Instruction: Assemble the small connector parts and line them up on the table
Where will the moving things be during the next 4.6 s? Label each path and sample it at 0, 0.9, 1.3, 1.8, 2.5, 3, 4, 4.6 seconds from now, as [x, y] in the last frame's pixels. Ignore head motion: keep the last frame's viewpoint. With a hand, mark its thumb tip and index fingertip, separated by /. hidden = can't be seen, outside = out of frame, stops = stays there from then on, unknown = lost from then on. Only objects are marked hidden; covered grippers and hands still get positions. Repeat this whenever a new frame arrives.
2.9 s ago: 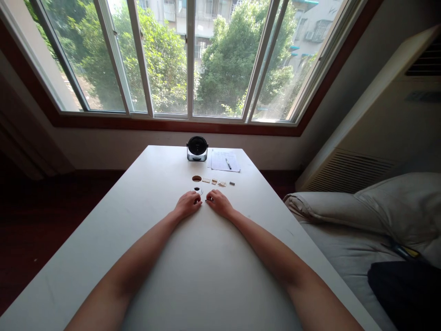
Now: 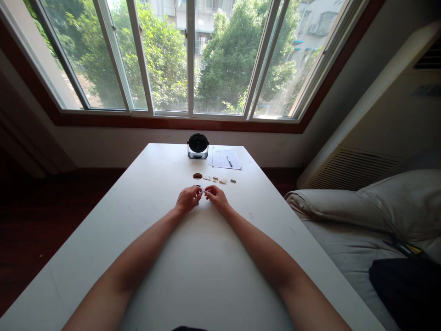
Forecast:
small grey connector piece: [203, 191] [203, 192] [204, 192] [204, 192] [208, 190] [204, 199] [205, 203] [205, 203]

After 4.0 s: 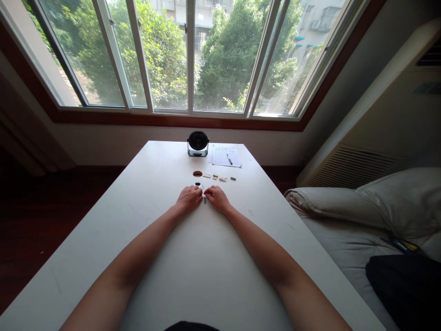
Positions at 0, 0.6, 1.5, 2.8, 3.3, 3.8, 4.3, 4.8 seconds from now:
small grey connector piece: hidden hidden [203, 192] [204, 190] [203, 190] [203, 190] [235, 182] [233, 180]
left hand: [202, 198]/[202, 197] [201, 197]/[202, 196] [202, 192]/[203, 192] [202, 192]/[204, 190] [201, 191]/[202, 192] [201, 190]/[202, 195] [200, 191]/[203, 189] [200, 192]/[203, 188]
right hand: [207, 194]/[205, 195] [210, 193]/[207, 193] [206, 195]/[205, 193] [207, 193]/[206, 191] [207, 192]/[206, 190] [207, 193]/[205, 193] [235, 181]/[235, 181] [235, 182]/[235, 180]

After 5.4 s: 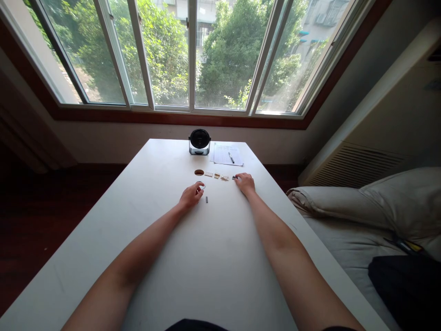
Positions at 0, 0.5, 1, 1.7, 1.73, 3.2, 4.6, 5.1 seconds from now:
left hand: [202, 191]/[205, 187] [202, 192]/[205, 187] [203, 192]/[205, 187] [203, 192]/[205, 187] [203, 192]/[205, 187] [204, 197]/[209, 195] [203, 194]/[203, 197] [202, 194]/[202, 197]
right hand: [236, 179]/[236, 177] [237, 180]/[236, 177] [236, 179]/[236, 177] [236, 179]/[236, 178] [236, 179]/[236, 178] [238, 178]/[238, 177] [206, 199]/[208, 199] [203, 203]/[203, 201]

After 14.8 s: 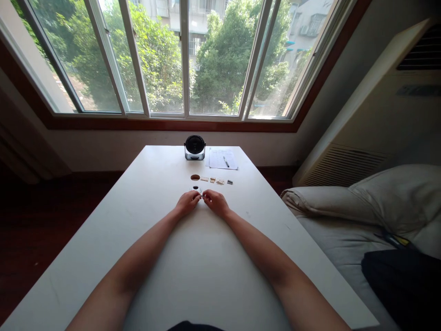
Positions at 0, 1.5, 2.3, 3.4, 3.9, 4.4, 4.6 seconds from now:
small grey connector piece: [201, 196] [201, 196] [230, 188] [230, 184] stops
right hand: [206, 198]/[204, 197] [205, 199]/[204, 197] [232, 189]/[231, 189] [232, 185]/[230, 185] [231, 185]/[230, 181] stops

